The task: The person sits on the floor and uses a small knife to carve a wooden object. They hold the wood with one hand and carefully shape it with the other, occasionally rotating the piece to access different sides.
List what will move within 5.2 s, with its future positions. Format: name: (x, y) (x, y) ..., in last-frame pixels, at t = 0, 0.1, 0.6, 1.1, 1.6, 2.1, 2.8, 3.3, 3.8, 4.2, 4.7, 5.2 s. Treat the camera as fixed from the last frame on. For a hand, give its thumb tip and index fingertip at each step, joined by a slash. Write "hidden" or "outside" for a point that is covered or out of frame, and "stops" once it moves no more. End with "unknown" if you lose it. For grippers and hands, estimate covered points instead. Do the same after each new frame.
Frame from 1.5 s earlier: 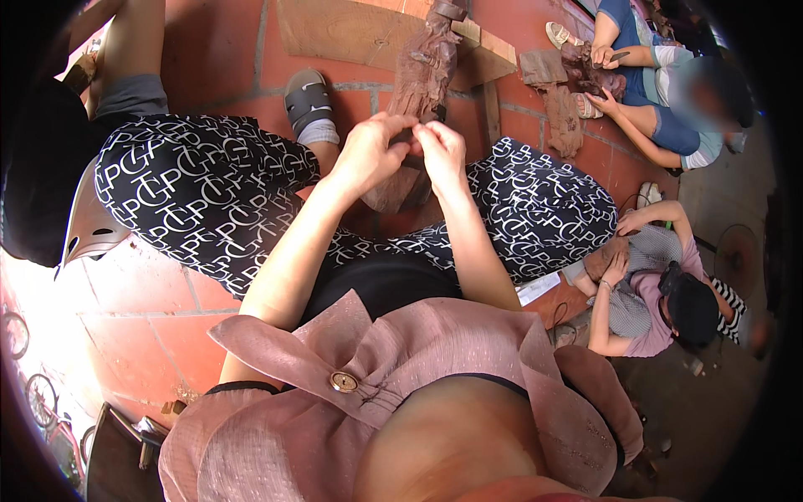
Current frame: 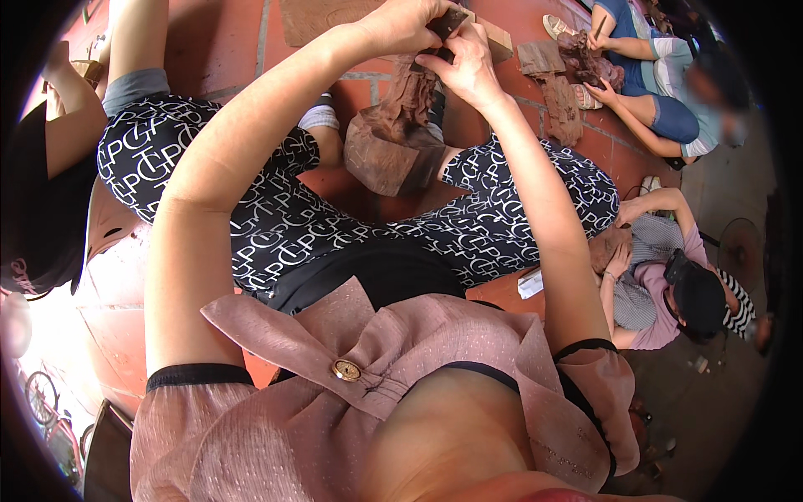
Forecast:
flat metal carving knife: (448, 24) (450, 22) (460, 26) (459, 24) (449, 22) (449, 19) (444, 17) (449, 14) (435, 163) (423, 154) (429, 150) (431, 161)
left hand: (440, 38)/(474, 15) (440, 35)/(473, 15) (441, 32)/(473, 18) (446, 33)/(475, 18) (443, 38)/(465, 19) (441, 34)/(463, 17) (440, 31)/(463, 17) (464, 22)/(467, 10) (436, 165)/(434, 157) (432, 162)/(421, 148) (436, 151)/(424, 139) (439, 160)/(429, 144)
right hand: (420, 56)/(431, 39) (421, 55)/(431, 38) (426, 56)/(438, 43) (428, 56)/(438, 44) (428, 56)/(438, 42) (426, 53)/(440, 40) (425, 50)/(437, 40) (437, 50)/(452, 40) (435, 138)/(432, 128) (423, 122)/(414, 131) (425, 113)/(418, 121) (427, 121)/(420, 132)

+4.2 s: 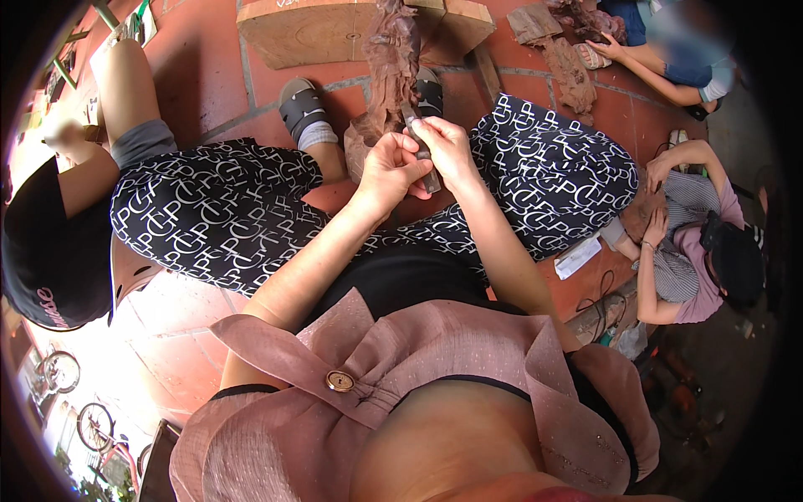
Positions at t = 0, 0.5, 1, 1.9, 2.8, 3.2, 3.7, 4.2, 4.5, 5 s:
dark carved wooden statue: (393, 90) (393, 90) (393, 90) (394, 90) (381, 95) (381, 95) (383, 94) (383, 106) (383, 113) (385, 115)
flat metal carving knife: (422, 153) (427, 148) (431, 159) (506, 141) (438, 80) (442, 74) (442, 79) (430, 77) (431, 66) (421, 60)
left hand: (431, 160)/(417, 148) (434, 148)/(419, 138) (438, 157)/(425, 143) (384, 121)/(345, 95) (386, 127)/(369, 90) (387, 128)/(372, 92) (378, 114)/(369, 93) (388, 78)/(389, 61) (431, 78)/(428, 55) (430, 75)/(411, 59)
right hand: (416, 120)/(410, 130) (416, 110)/(411, 120) (420, 118)/(416, 130) (481, 101)/(469, 99) (407, 89)/(398, 81) (409, 83)/(404, 76) (411, 88)/(411, 84) (400, 94)/(403, 95) (396, 87)/(403, 90) (400, 90)/(402, 79)

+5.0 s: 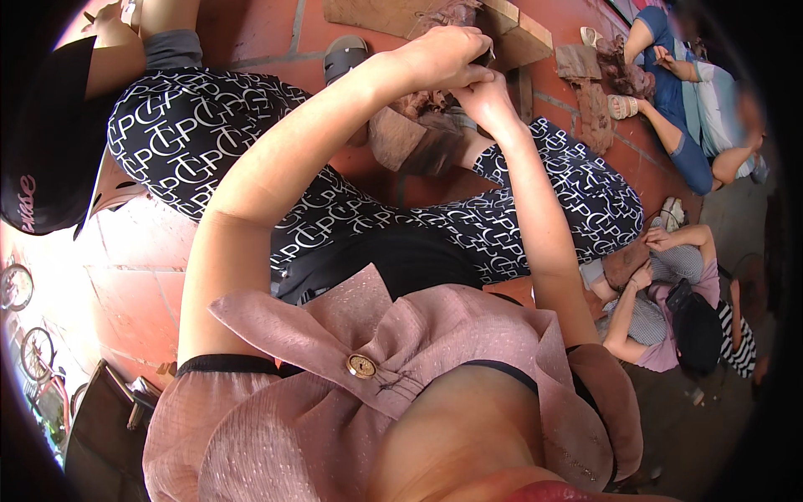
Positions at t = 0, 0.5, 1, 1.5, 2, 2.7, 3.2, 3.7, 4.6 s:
flat metal carving knife: (482, 58) (477, 45) (470, 45) (470, 46) (478, 47) (466, 39) (476, 33) (472, 32) (486, 42)
left hand: (489, 75)/(474, 54) (485, 61)/(468, 42) (481, 58)/(468, 41) (478, 59)/(465, 42) (483, 60)/(476, 43) (478, 50)/(461, 37) (485, 49)/(469, 33) (481, 51)/(463, 36) (490, 56)/(478, 42)

